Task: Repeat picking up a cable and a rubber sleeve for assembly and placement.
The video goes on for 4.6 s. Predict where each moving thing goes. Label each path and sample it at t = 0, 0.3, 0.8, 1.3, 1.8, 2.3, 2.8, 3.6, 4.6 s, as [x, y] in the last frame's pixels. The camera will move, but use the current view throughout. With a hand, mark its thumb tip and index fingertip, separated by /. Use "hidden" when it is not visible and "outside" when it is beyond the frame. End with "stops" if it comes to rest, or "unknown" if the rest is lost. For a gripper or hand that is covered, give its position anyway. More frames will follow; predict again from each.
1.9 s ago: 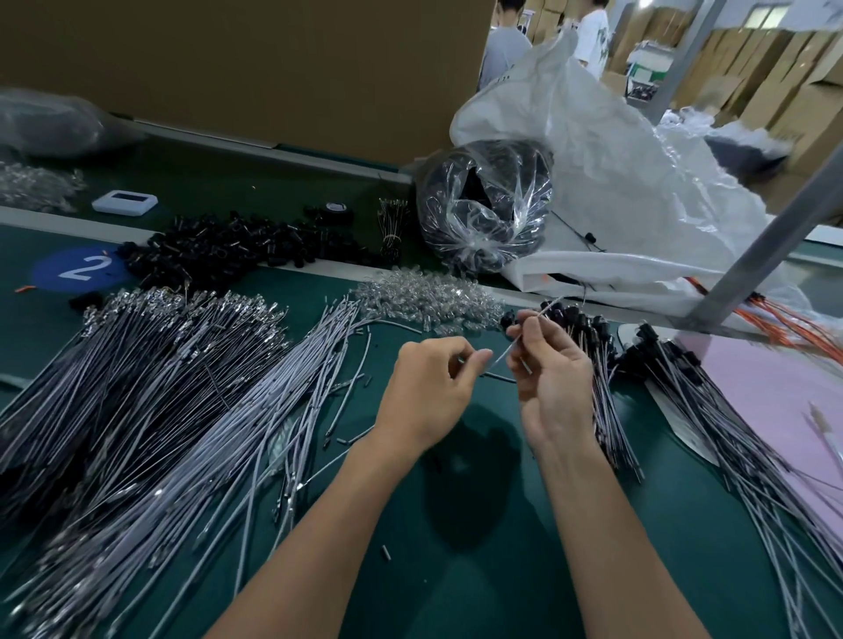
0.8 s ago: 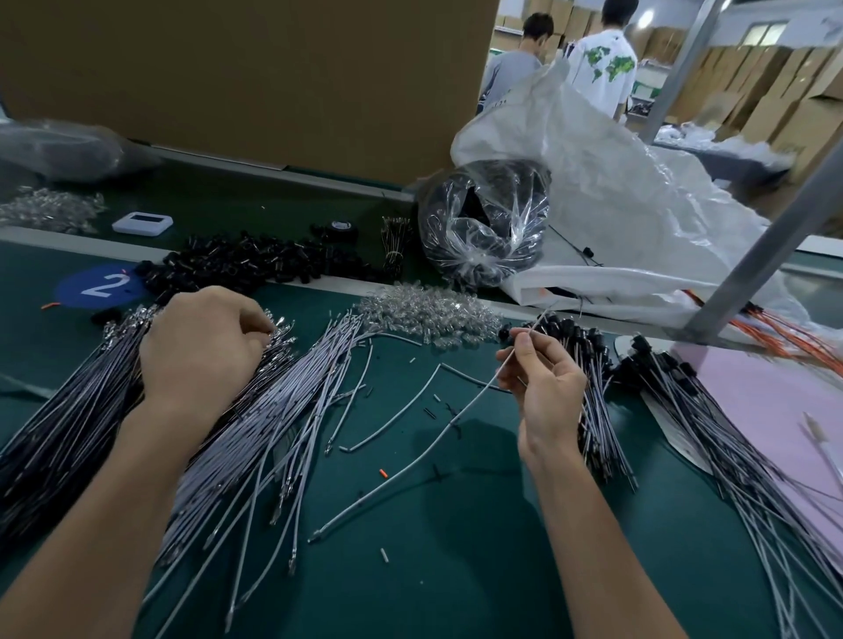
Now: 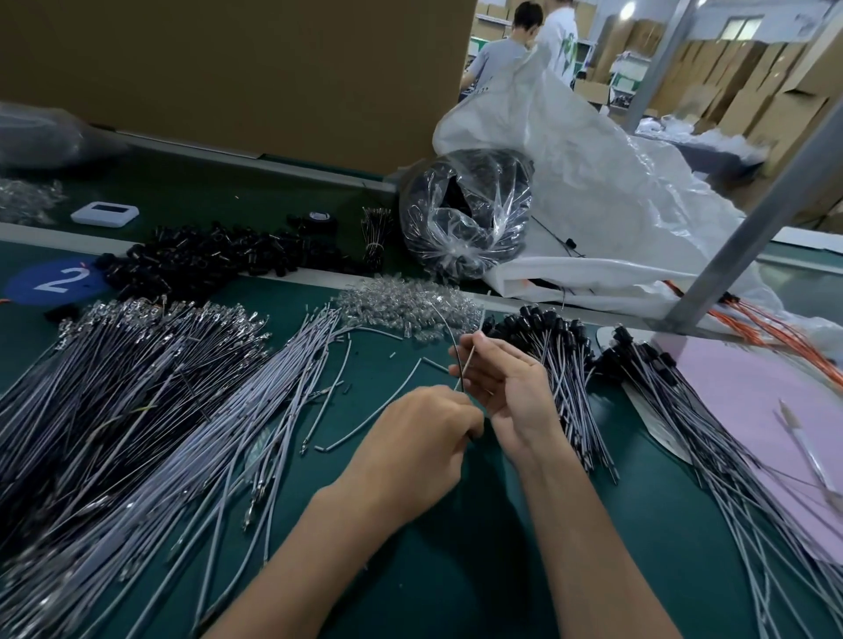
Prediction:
long gray cable: [461, 378] [459, 382] [474, 448] [474, 451] [470, 462] [467, 462] [478, 468] [492, 458] [467, 452]
thin black wire: [458, 366] [462, 365] [481, 334] [475, 333] [457, 337] [455, 338] [457, 339] [453, 352] [494, 400]
black rubber sleeve: hidden hidden hidden hidden hidden hidden [378, 268] [410, 321] [450, 364]
left hand: [448, 435]/[467, 442] [447, 450]/[466, 457] [400, 335]/[432, 310] [393, 312]/[403, 305] [281, 275]/[292, 274] [303, 276]/[295, 266] [403, 274]/[386, 269] [405, 311]/[409, 307] [458, 348]/[468, 345]
right hand: [469, 337]/[457, 341] [457, 346]/[444, 351] [481, 344]/[481, 340] [476, 344]/[474, 342] [462, 349]/[457, 347] [458, 349]/[454, 348] [459, 348]/[458, 346] [455, 353]/[455, 359] [476, 338]/[479, 336]

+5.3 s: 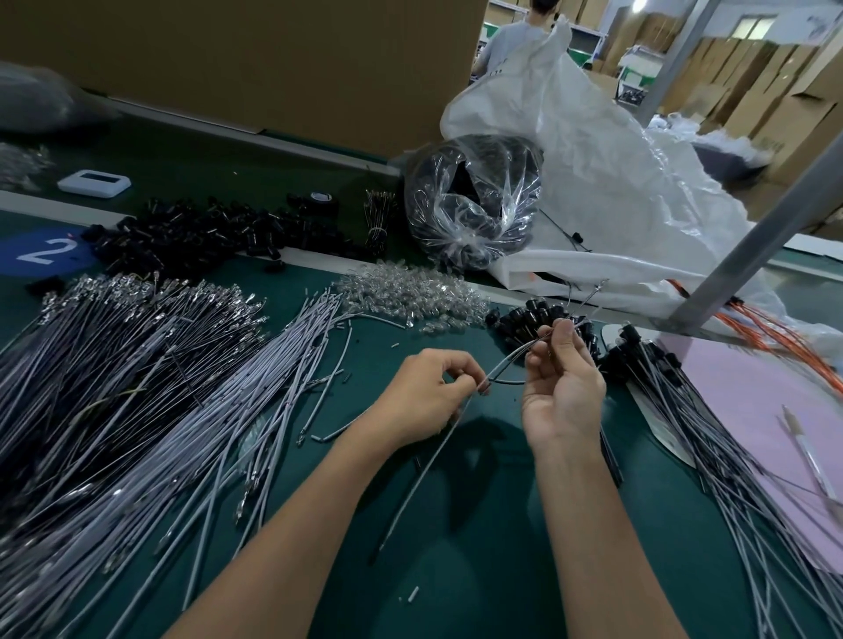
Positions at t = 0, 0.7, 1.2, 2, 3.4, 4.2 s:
long gray cable: [468, 402] [486, 356] [510, 436] [500, 457] stops
thin black wire: [507, 362] [515, 354] [509, 340] [461, 322] [463, 327] [462, 334]
black rubber sleeve: hidden hidden [406, 322] hidden [418, 308] [425, 314]
left hand: [463, 378]/[487, 392] [491, 370]/[479, 370] [441, 311]/[443, 317] [389, 303]/[399, 284] [434, 314]/[422, 291] [429, 309]/[424, 298]
right hand: [551, 322]/[553, 324] [561, 326]/[562, 330] [530, 316]/[530, 300] [471, 329]/[469, 327] stops

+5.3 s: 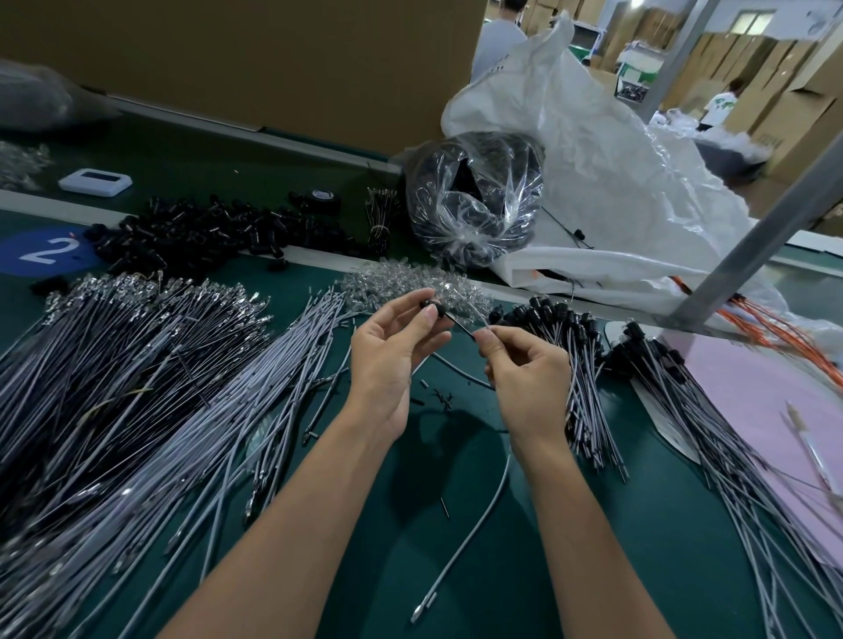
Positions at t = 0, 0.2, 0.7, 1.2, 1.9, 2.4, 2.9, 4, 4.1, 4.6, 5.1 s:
long gray cable: [508, 457] [509, 457] [512, 458] [511, 463] [511, 476] [506, 457] [508, 459] [512, 495] stops
thin black wire: [469, 335] [467, 336] [470, 336] [465, 335] [467, 336] hidden hidden [454, 341] [453, 341] hidden hidden
black rubber sleeve: [435, 308] [425, 307] [441, 314] [447, 317] [450, 319] [456, 319] [462, 324] [426, 316] [431, 317] [455, 325] [455, 330]
left hand: [438, 315]/[435, 295] [433, 314]/[430, 296] [441, 320]/[437, 300] [446, 321]/[445, 300] [449, 325]/[453, 300] [454, 328]/[452, 307] [461, 335]/[461, 314] [419, 311]/[422, 299] [423, 312]/[425, 299] [445, 322]/[440, 313] [449, 327]/[454, 315]
right hand: [476, 330]/[474, 333] [473, 331]/[467, 334] [477, 332]/[474, 332] [474, 333]/[470, 332] [475, 330]/[468, 339] [485, 324]/[483, 322] [481, 330]/[478, 326] [461, 346]/[458, 341] [460, 347]/[457, 342] [465, 344]/[465, 348] [466, 339]/[464, 342]

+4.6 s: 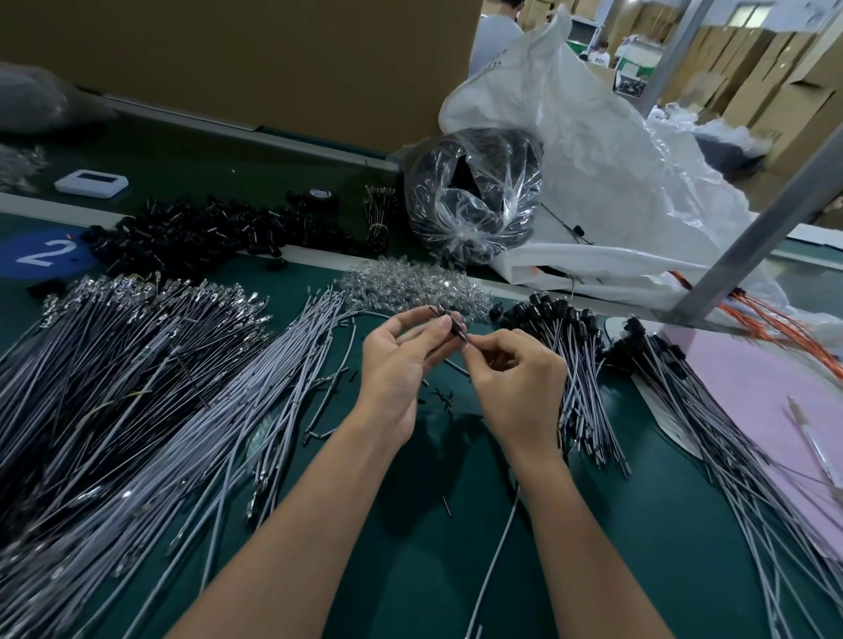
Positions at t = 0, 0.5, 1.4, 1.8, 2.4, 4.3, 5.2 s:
long gray cable: [516, 490] [516, 489] [501, 479] [514, 485] [513, 491] [443, 498] [472, 466]
black rubber sleeve: [456, 324] [456, 329] [460, 331] [468, 332] [461, 340] [496, 356] [458, 328]
left hand: [446, 321]/[440, 311] [450, 326]/[454, 314] [455, 328]/[458, 313] [460, 328]/[468, 321] [429, 310]/[444, 310] [295, 175]/[360, 221] [461, 311]/[466, 306]
right hand: [466, 342]/[466, 347] [467, 338]/[465, 341] [464, 339]/[466, 335] [465, 341]/[470, 323] [452, 344]/[465, 338] [497, 359]/[477, 343] [452, 342]/[447, 346]

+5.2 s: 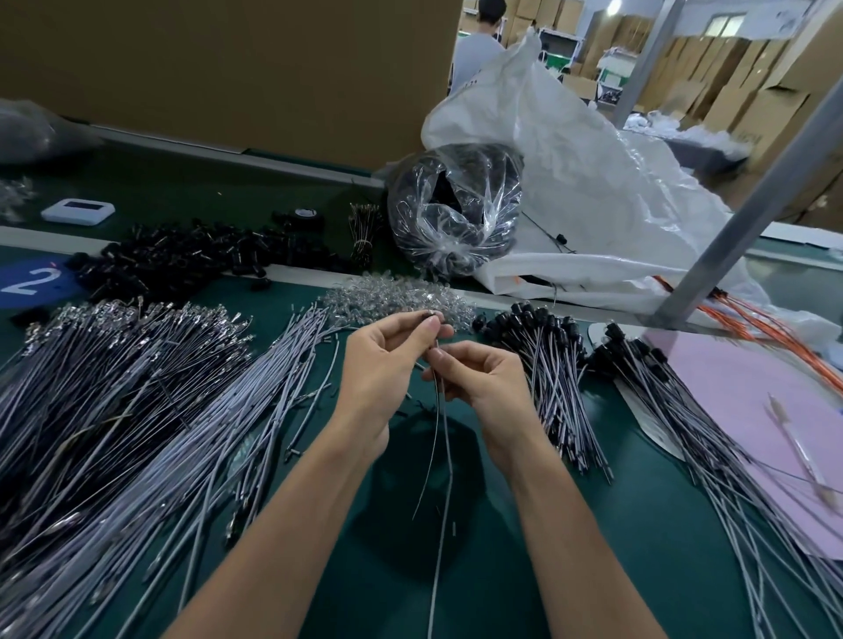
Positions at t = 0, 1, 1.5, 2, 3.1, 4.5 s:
long gray cable: [450, 477] [448, 479] [446, 480] [459, 475] [451, 480] [471, 479]
thin black wire: [436, 428] [440, 433] [437, 427] [415, 423] [411, 423] [431, 425]
black rubber sleeve: [433, 340] [418, 341] [414, 341] [411, 341] [409, 342] [429, 329]
left hand: [435, 323]/[441, 318] [411, 320]/[412, 314] [400, 321]/[414, 318] [398, 323]/[414, 316] [408, 318]/[418, 317] [446, 341]/[444, 343]
right hand: [428, 354]/[423, 358] [415, 370]/[427, 348] [412, 371]/[422, 356] [415, 367]/[413, 370] [412, 368]/[413, 375] [428, 355]/[422, 362]

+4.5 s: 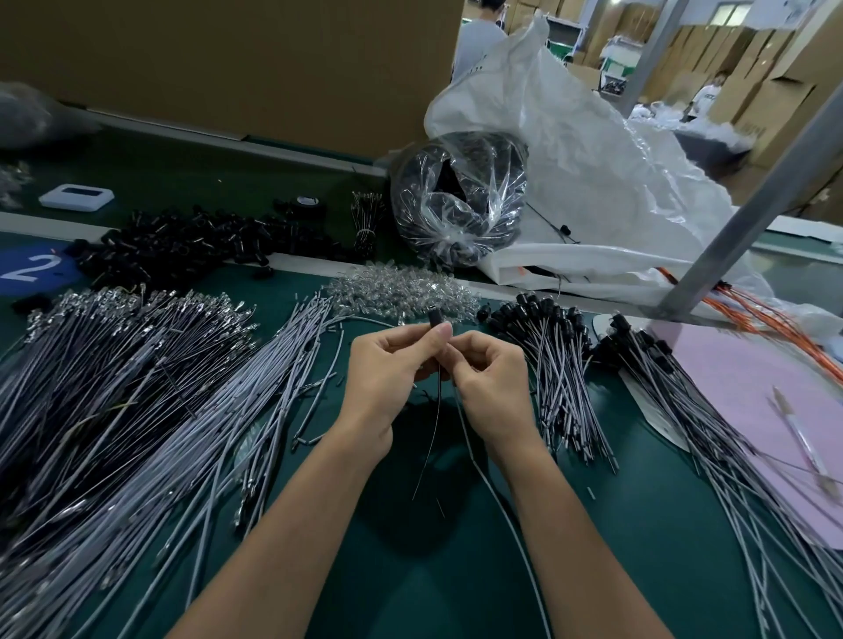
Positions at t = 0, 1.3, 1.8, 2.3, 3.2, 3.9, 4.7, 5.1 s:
long gray cable: [478, 469] [375, 480] [380, 475] [375, 485] [374, 489] [371, 495] [378, 495] [394, 493]
black rubber sleeve: [436, 319] hidden [421, 310] [453, 342] [463, 351] [466, 361] [466, 354] [487, 360]
small clear plastic cap: hidden hidden [434, 310] [468, 333] [472, 347] hidden hidden hidden
left hand: [453, 331]/[451, 333] [392, 306]/[399, 313] [425, 323]/[421, 313] [457, 354]/[454, 337] [458, 363]/[460, 349] [462, 372]/[466, 358] [464, 364]/[466, 351] [491, 374]/[492, 342]
right hand: [434, 345]/[429, 352] [446, 353]/[432, 321] [439, 317]/[435, 314] [466, 332]/[467, 328] [472, 344]/[465, 344] [469, 355]/[465, 358] [469, 348]/[465, 356] [490, 350]/[495, 356]

